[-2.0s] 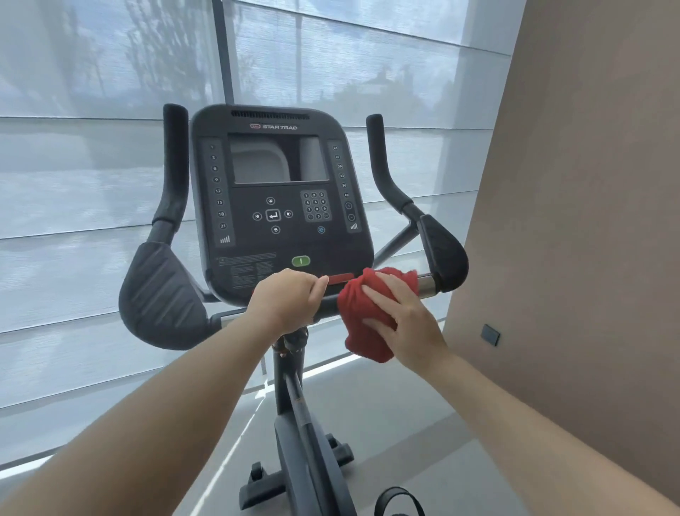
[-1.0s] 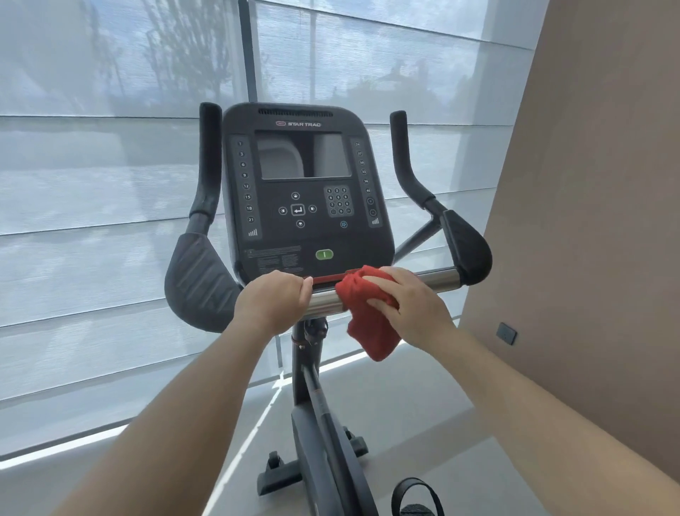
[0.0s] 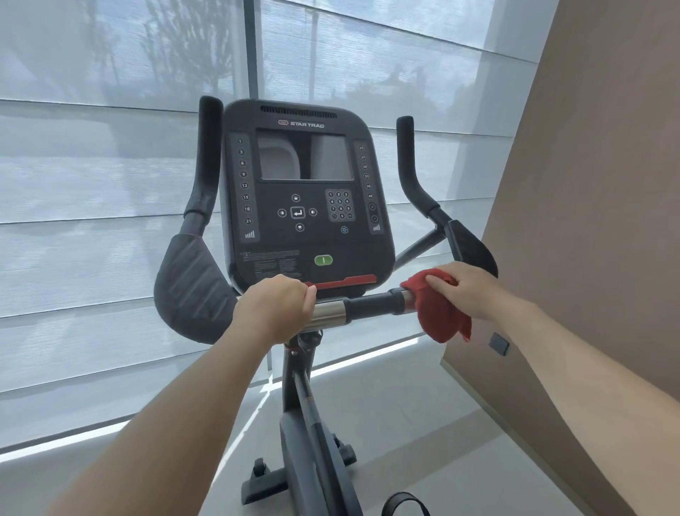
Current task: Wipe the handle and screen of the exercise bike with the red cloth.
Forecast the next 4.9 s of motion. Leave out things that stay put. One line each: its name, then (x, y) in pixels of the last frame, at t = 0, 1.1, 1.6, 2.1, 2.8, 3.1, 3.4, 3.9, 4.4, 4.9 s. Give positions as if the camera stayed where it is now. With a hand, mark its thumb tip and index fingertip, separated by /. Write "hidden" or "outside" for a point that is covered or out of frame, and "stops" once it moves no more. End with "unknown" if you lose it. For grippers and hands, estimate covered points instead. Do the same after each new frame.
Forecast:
red cloth: (436, 305) (363, 321) (323, 320) (314, 323) (316, 323) (252, 335) (275, 325) (257, 326) (331, 326) (340, 326)
left hand: (312, 280)/(294, 310) (313, 282)/(295, 309) (257, 287)/(241, 315) (254, 287)/(240, 315) (254, 285)/(252, 306) (224, 269)/(225, 287) (217, 266)/(229, 289) (210, 266)/(225, 288) (223, 268)/(227, 288) (222, 269)/(226, 291)
right hand: (427, 275)/(420, 277) (363, 312)/(359, 289) (323, 298)/(323, 285) (317, 299)/(321, 289) (322, 301)/(323, 290) (250, 300)/(256, 296) (274, 294)/(281, 291) (256, 316)/(265, 293) (330, 327)/(331, 286) (336, 325)/(334, 287)

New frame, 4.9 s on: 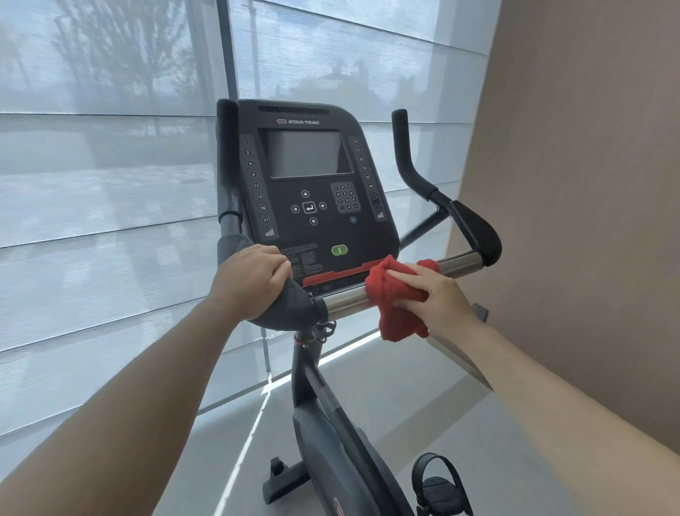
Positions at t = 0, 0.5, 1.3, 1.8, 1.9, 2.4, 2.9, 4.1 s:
red cloth: (395, 299) (391, 291) (348, 305) (274, 314) (271, 303) (263, 311) (266, 314) (281, 315)
left hand: (283, 261)/(283, 283) (283, 261)/(284, 283) (284, 261)/(283, 281) (262, 244)/(274, 256) (261, 247)/(275, 261) (259, 247)/(280, 259) stops
right hand: (391, 299)/(384, 266) (388, 262)/(390, 274) (348, 282)/(344, 279) (274, 283)/(278, 270) (271, 296)/(282, 273) (266, 295)/(279, 276) (268, 294)/(277, 272) (268, 329)/(291, 274)

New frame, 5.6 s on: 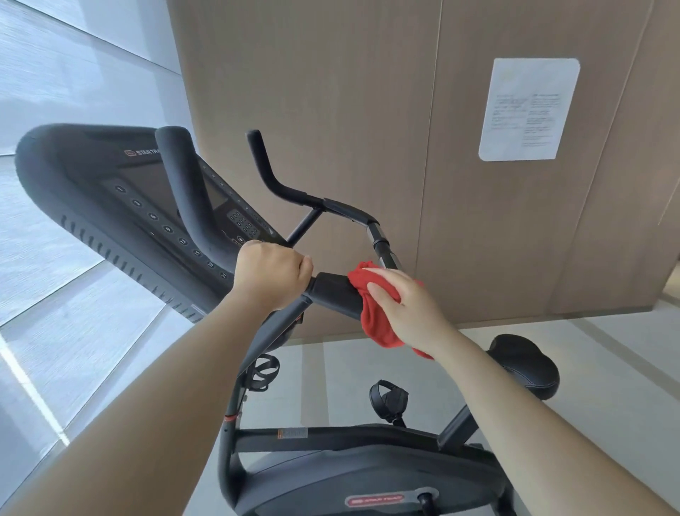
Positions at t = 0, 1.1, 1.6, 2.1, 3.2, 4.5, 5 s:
red cloth: (373, 305) (362, 301) (371, 299) (348, 281) (388, 293) (327, 304) (349, 317)
left hand: (305, 251)/(281, 279) (300, 249)/(279, 279) (303, 254)/(282, 279) (288, 244)/(271, 269) (294, 247)/(276, 271) (290, 252)/(271, 274) (292, 252)/(280, 260)
right hand: (370, 283)/(361, 266) (362, 276)/(356, 265) (366, 271)/(359, 263) (342, 247)/(333, 241) (375, 265)/(364, 274) (326, 277)/(322, 261) (349, 319)/(352, 284)

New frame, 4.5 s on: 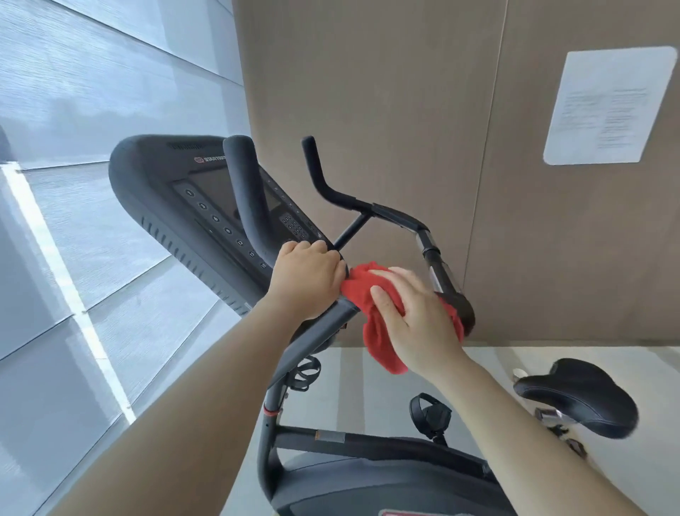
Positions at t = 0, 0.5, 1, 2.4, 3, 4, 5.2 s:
red cloth: (376, 314) (398, 329) (425, 332) (415, 313) (338, 286) (327, 279) (293, 262)
left hand: (341, 259)/(321, 279) (342, 258)/(329, 265) (337, 259)/(321, 279) (341, 259)/(322, 278) (242, 226)/(249, 236) (247, 165)/(221, 184) (198, 182)/(193, 189)
right hand: (377, 286)/(372, 269) (398, 330)/(403, 294) (427, 342)/(424, 302) (413, 288)/(398, 281) (337, 259)/(344, 255) (327, 239)/(335, 250) (292, 222)/(305, 238)

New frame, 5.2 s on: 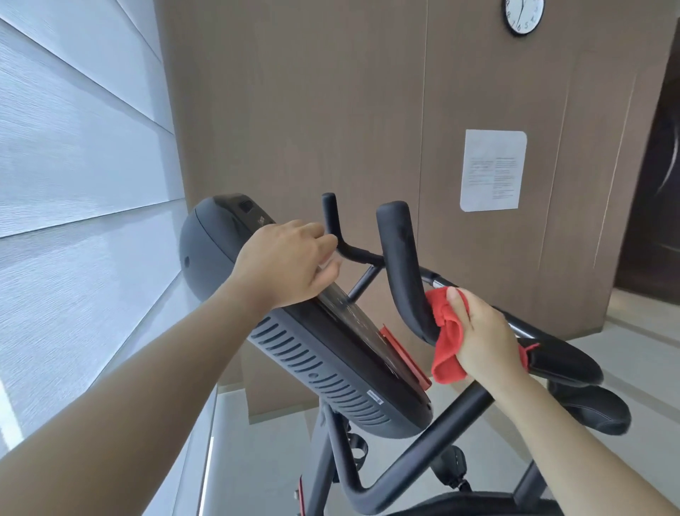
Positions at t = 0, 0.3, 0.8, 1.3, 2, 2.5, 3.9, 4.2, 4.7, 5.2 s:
red cloth: (448, 333) (453, 345) (450, 316) (410, 293) (390, 258) (398, 287) (485, 359) (444, 351) (444, 352) (464, 355)
left hand: (336, 254)/(313, 261) (340, 255)/(316, 262) (321, 256)/(299, 276) (316, 258)/(296, 282) (314, 262)/(295, 283) (318, 263)/(296, 284) (325, 295)/(313, 301) (312, 245)/(301, 252) (326, 253)/(304, 264) (329, 255)/(303, 267)
right hand: (454, 290)/(442, 304) (468, 313)/(454, 308) (466, 280)/(448, 266) (421, 272)/(432, 234) (393, 244)/(411, 195) (407, 270)/(417, 226) (496, 334)/(478, 312) (453, 326)/(440, 300) (454, 318)/(438, 296) (477, 324)/(461, 301)

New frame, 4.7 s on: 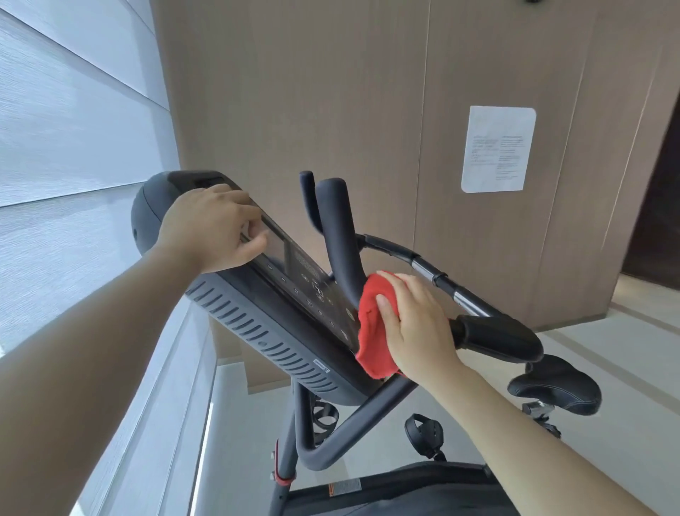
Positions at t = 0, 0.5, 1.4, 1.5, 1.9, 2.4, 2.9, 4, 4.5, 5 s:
red cloth: (375, 325) (396, 328) (427, 306) (412, 290) (376, 303) (349, 278) (317, 244) (393, 326) (420, 336) (440, 333)
left hand: (264, 229)/(247, 239) (267, 230)/(245, 241) (269, 237)/(244, 244) (269, 238)/(243, 247) (260, 244)/(242, 256) (260, 231)/(246, 246) (249, 246)/(207, 249) (365, 272)/(367, 267) (386, 308)/(400, 298) (444, 305)/(412, 297)
right hand: (382, 293)/(378, 273) (407, 299)/(400, 278) (439, 273)/(428, 260) (422, 259)/(415, 243) (383, 270)/(377, 259) (355, 253)/(367, 228) (320, 247)/(324, 202) (384, 320)/(382, 273) (433, 326)/(423, 282) (465, 278)/(441, 272)

